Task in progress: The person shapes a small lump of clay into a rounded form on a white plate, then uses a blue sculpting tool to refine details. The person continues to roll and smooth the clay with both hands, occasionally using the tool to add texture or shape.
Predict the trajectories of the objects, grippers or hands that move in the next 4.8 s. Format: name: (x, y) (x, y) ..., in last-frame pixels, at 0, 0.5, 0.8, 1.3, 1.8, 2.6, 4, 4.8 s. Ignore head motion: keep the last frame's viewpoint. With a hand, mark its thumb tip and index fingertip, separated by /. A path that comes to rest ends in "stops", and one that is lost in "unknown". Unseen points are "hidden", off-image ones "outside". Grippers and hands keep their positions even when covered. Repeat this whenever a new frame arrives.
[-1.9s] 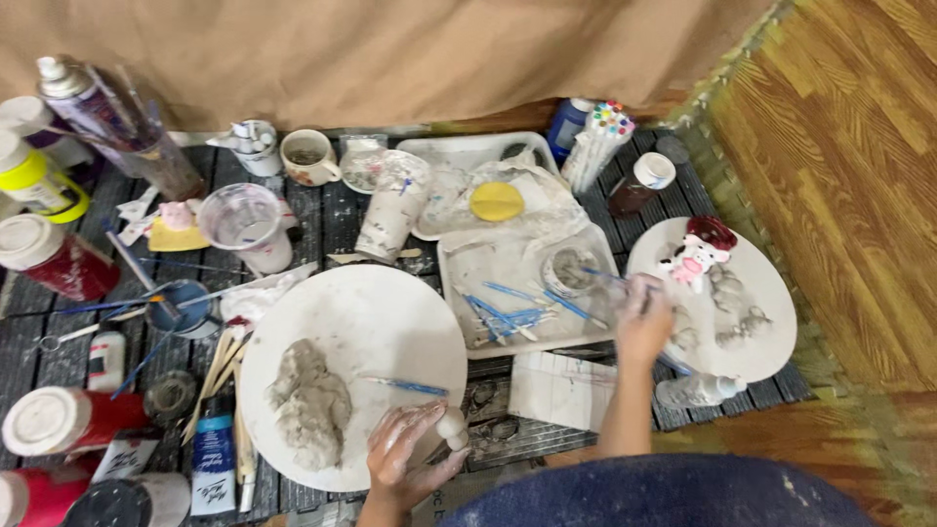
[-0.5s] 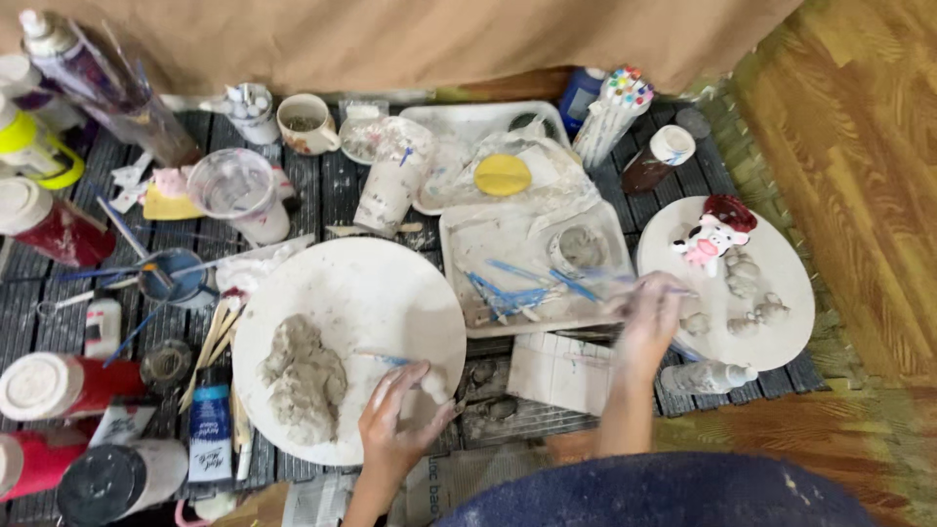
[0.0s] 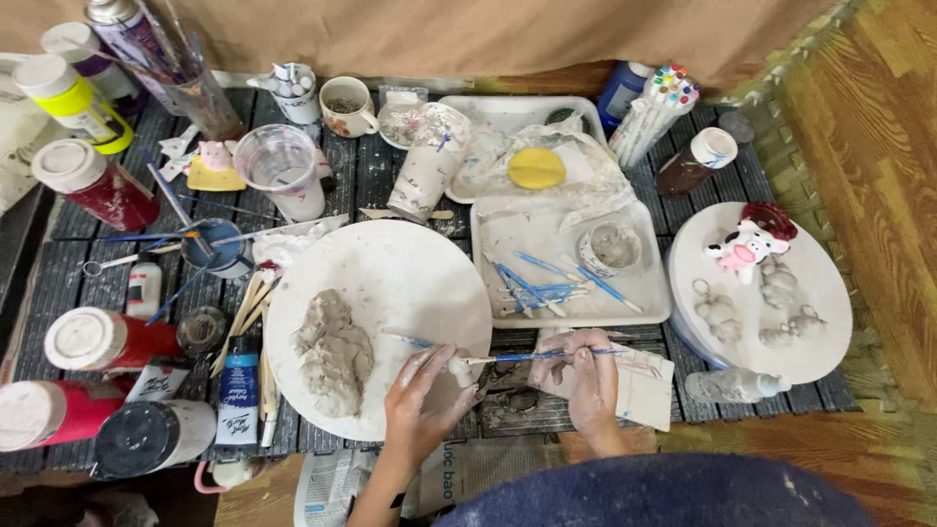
small rounded clay figure: (461, 369) (460, 371) (458, 370) (435, 373) (404, 391) (423, 360) (423, 368) (422, 372)
thin blue paintbrush: (539, 354) (547, 359) (624, 336) (652, 276) (658, 304) stops
large white turntable plate: (378, 328) (378, 328) (378, 328) (378, 328) (393, 344) (369, 359) stops
left hand: (471, 389)/(452, 344) (470, 391)/(449, 349) (468, 393)/(448, 351) (446, 392)/(423, 356) (420, 416)/(390, 372) (389, 425)/(383, 410) (398, 390)/(389, 376) (397, 395)/(388, 379)
right hand: (585, 350)/(570, 347) (591, 352)/(577, 348) (665, 340)/(647, 333) (673, 291)/(699, 284) (434, 382)/(417, 358) (425, 365)/(416, 340) (425, 376)/(418, 343) (424, 377)/(412, 350)

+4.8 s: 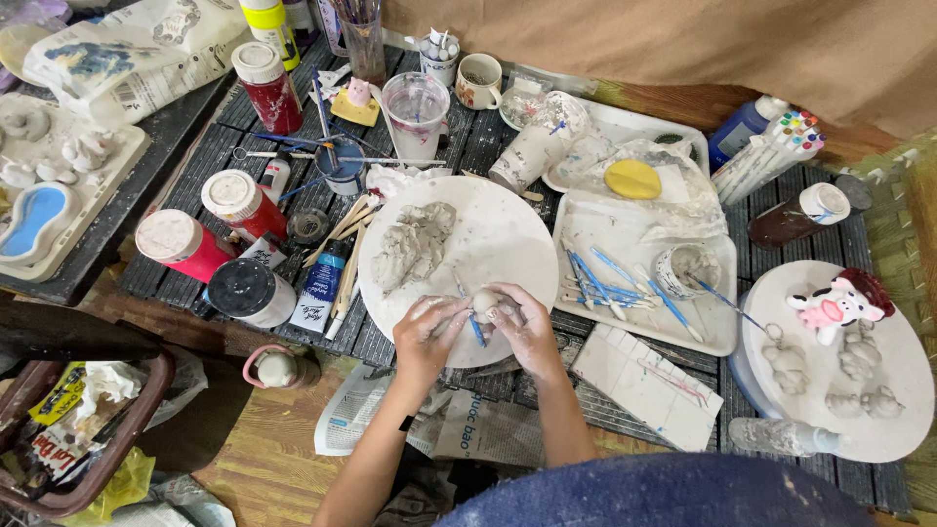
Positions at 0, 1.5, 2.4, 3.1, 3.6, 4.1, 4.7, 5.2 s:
left hand: (465, 317)/(465, 298) (463, 318)/(463, 296) (468, 316)/(447, 279) (457, 320)/(469, 300) (456, 322)/(470, 301) (455, 324)/(471, 301) (465, 313)/(450, 284) (465, 312)/(450, 283)

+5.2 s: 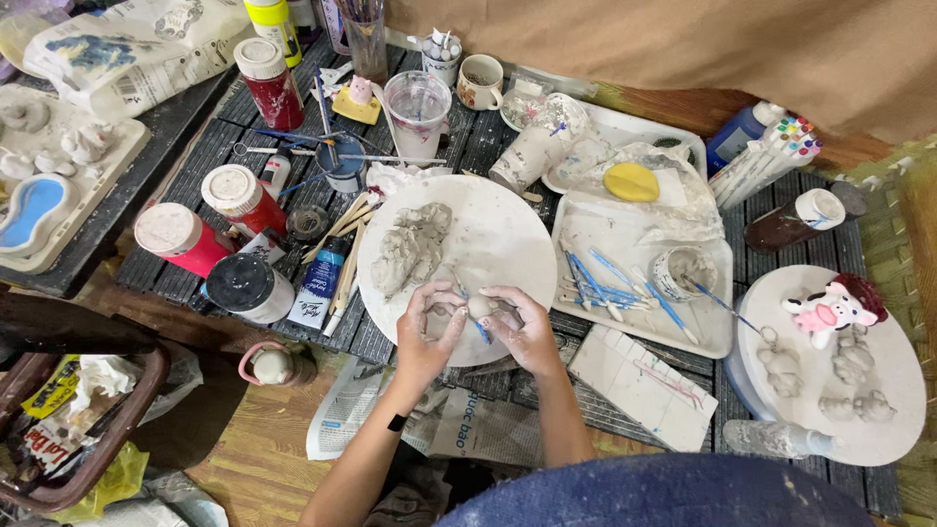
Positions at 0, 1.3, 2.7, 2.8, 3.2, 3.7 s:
left hand: (464, 312)/(450, 282) (462, 320)/(461, 301) (465, 315)/(463, 300) stops

